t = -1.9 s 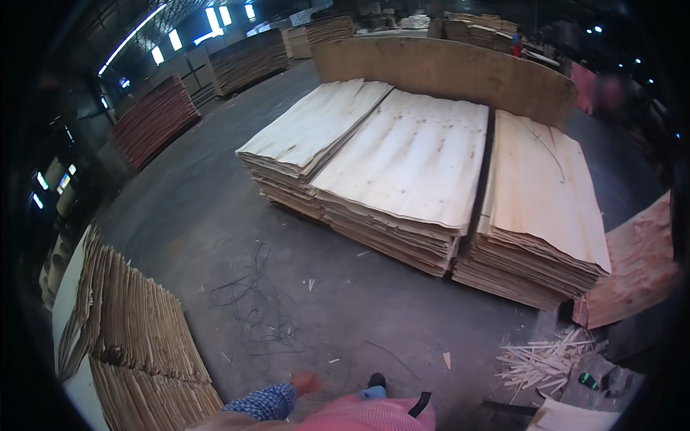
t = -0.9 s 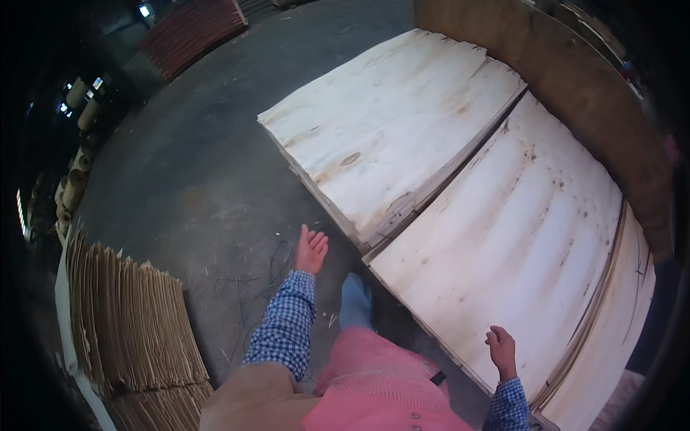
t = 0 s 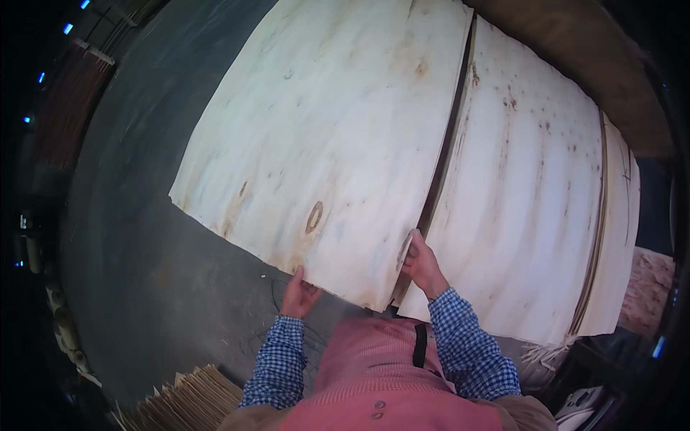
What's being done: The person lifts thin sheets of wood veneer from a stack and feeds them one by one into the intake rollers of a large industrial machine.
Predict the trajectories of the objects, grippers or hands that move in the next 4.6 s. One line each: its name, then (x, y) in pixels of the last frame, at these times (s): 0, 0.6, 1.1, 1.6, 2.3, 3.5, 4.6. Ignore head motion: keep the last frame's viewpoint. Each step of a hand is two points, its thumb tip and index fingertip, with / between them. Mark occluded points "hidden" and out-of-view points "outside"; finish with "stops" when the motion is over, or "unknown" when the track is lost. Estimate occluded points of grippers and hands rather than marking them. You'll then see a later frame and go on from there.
pale veneer sheet with oval knot: (329, 135) (335, 114) (340, 118) (400, 271) (412, 238) (470, 384) outside
left hand: (300, 268)/(312, 268) (285, 258)/(296, 259) (284, 253)/(295, 242) (321, 380)/(326, 376) (248, 291)/(252, 289) (294, 379)/(293, 358) (556, 427)/(558, 421)
right hand: (411, 233)/(398, 237) (390, 234)/(383, 236) (389, 232)/(383, 225) (470, 355)/(466, 345) (485, 334)/(479, 332) outside outside

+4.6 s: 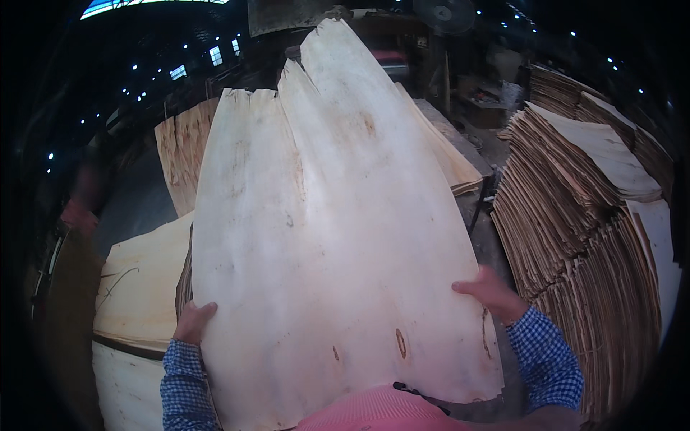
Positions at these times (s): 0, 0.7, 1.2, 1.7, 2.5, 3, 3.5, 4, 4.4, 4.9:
pale veneer sheet with oval knot: (334, 232) (378, 126) (369, 147) (375, 140) (370, 142) (375, 137) (378, 138) (379, 136) (380, 137) (373, 142)
left hand: (215, 307)/(220, 300) (283, 163)/(274, 167) (288, 209)/(283, 213) (300, 237)/(316, 229) (308, 251)/(313, 253) (317, 256)/(325, 258) (317, 243)/(326, 247) (318, 244)/(327, 248) (315, 247)/(324, 251) (313, 260)/(324, 261)
right hand: (457, 286)/(452, 276) (462, 133)/(461, 135) (459, 171)/(463, 174) (453, 165)/(454, 168) (454, 168)/(463, 163) (457, 172)/(465, 166) (455, 171)/(463, 166) (452, 175)/(460, 168) stops

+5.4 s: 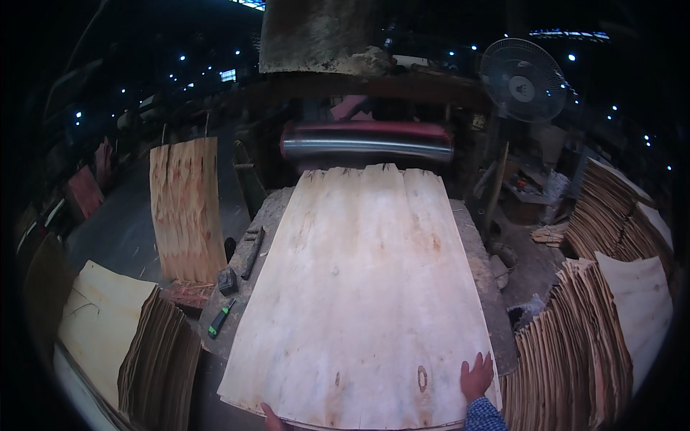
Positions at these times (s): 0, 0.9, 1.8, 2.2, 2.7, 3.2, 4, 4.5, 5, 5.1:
pale veneer sheet with oval knot: (364, 286) (375, 281) (409, 279) (414, 280) (411, 286) (394, 297) (537, 279) (418, 217) (401, 203) (429, 197)
left hand: (263, 405)/(275, 403) (263, 405)/(275, 403) (257, 402)/(273, 403) (256, 401)/(271, 403) (258, 402)/(273, 402) (264, 412)/(292, 429) (300, 399)/(308, 386) (304, 276)/(309, 262) (342, 276)/(347, 279) (345, 301)/(349, 304)
right hand: (465, 366)/(481, 355) (464, 367)/(480, 356) (460, 366)/(477, 356) (459, 366)/(477, 357) (484, 350)/(491, 348) (498, 366)/(491, 355) (503, 368)/(490, 357) (537, 273)/(522, 268) (481, 388)/(490, 379) (484, 386)/(492, 378)

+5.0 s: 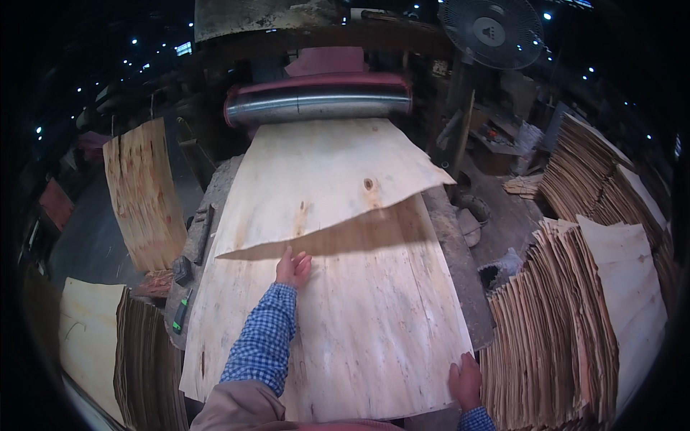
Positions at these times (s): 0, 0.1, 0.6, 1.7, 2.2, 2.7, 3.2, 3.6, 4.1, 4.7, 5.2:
pale veneer sheet with oval knot: (323, 172) (350, 166) (350, 166) hidden hidden hidden hidden hidden hidden hidden hidden
streaked veneer sheet with split edge: (340, 312) (340, 312) (351, 309) (368, 265) (330, 182) (372, 149) (372, 149) (372, 149) hidden hidden hidden
veneer sheet with brown knot holes: hidden hidden hidden (358, 394) (358, 394) (350, 295) (378, 289) (394, 295) (353, 201) (355, 166) (355, 166)
cracked veneer sheet with small knots: hidden hidden hidden hidden hidden hidden hidden hidden (349, 347) (349, 347) (349, 313)
left hand: (290, 251)/(297, 252) (295, 279)/(302, 280) (272, 419)/(292, 425) (250, 340)/(254, 325) (277, 231)/(283, 233) (260, 378)/(274, 376) (248, 412)/(276, 402) (252, 399)/(259, 378) (273, 261)/(281, 260) (286, 343)/(297, 342) (269, 415)/(285, 415)
right hand: (453, 366)/(462, 356) (456, 364)/(465, 354) (449, 334)/(440, 326) (500, 256)/(480, 254) (445, 359)/(452, 346) (449, 347)/(449, 344) (463, 315)/(454, 312) (481, 313)/(465, 306) (457, 329)/(454, 323) (470, 341)/(473, 332) (489, 322)/(474, 316)

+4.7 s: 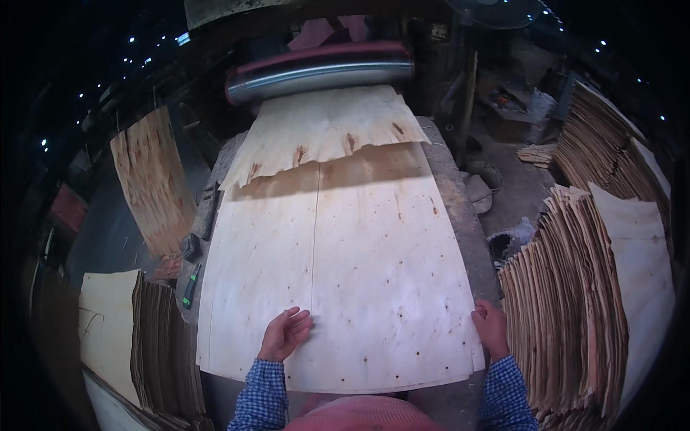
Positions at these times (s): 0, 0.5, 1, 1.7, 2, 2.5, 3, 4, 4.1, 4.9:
cracked veneer sheet with small knots: (336, 264) (339, 269) (344, 258) (315, 183) (309, 159) (324, 126) (324, 126) hidden hidden hidden
plain pale veneer sheet: hidden hidden hidden (315, 272) (315, 272) (315, 272) (343, 287) (325, 168) (325, 161) (353, 115)
veneer sheet with dark streaks: hidden hidden hidden hidden hidden hidden hidden (343, 326) (343, 326) (341, 267)
left hand: (287, 310)/(299, 310) (271, 384)/(287, 384) (263, 364)/(270, 357) (275, 278)/(281, 277) (288, 229)/(295, 231) (300, 305)/(306, 303) (293, 389)/(315, 396) (283, 266)/(291, 262) (287, 258)/(295, 254) (291, 367)/(306, 368)
right hand: (475, 313)/(479, 303) (492, 292)/(477, 284) (467, 359)/(459, 350) (483, 243)/(478, 238) (452, 278)/(459, 266) (467, 331)/(478, 318) (475, 303)/(463, 294) (485, 216)/(474, 216) (482, 232)/(472, 232) (450, 316)/(441, 309)

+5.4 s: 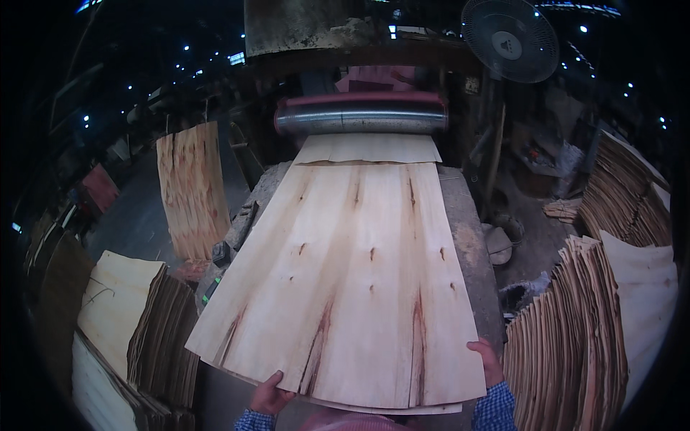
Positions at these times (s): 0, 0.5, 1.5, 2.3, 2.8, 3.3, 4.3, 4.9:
veneer sheet with dark streaks: (356, 269) (359, 238) (359, 146) (359, 146) (359, 146) hidden hidden hidden
veneer sheet with dark streaks and splits: hidden (347, 387) (347, 387) (354, 268) (353, 260) (352, 212) (388, 155) (388, 155)
pale veneer sheet with faint knots: hidden hidden hidden hidden hidden (353, 374) (349, 293) (355, 271)
left hand: (275, 372)/(289, 367) (277, 338)/(289, 331) (320, 267)/(327, 270) (256, 379)/(281, 377) (286, 395)/(296, 405) (296, 319)/(302, 322) (290, 383)/(299, 387) (287, 389)/(294, 400)
right hand: (474, 344)/(463, 339) (503, 287)/(487, 282) (453, 371)/(462, 360) (462, 337)/(452, 326) (467, 347)/(456, 333) (461, 280)/(453, 275) (460, 357)/(464, 350) (458, 352)/(464, 337)

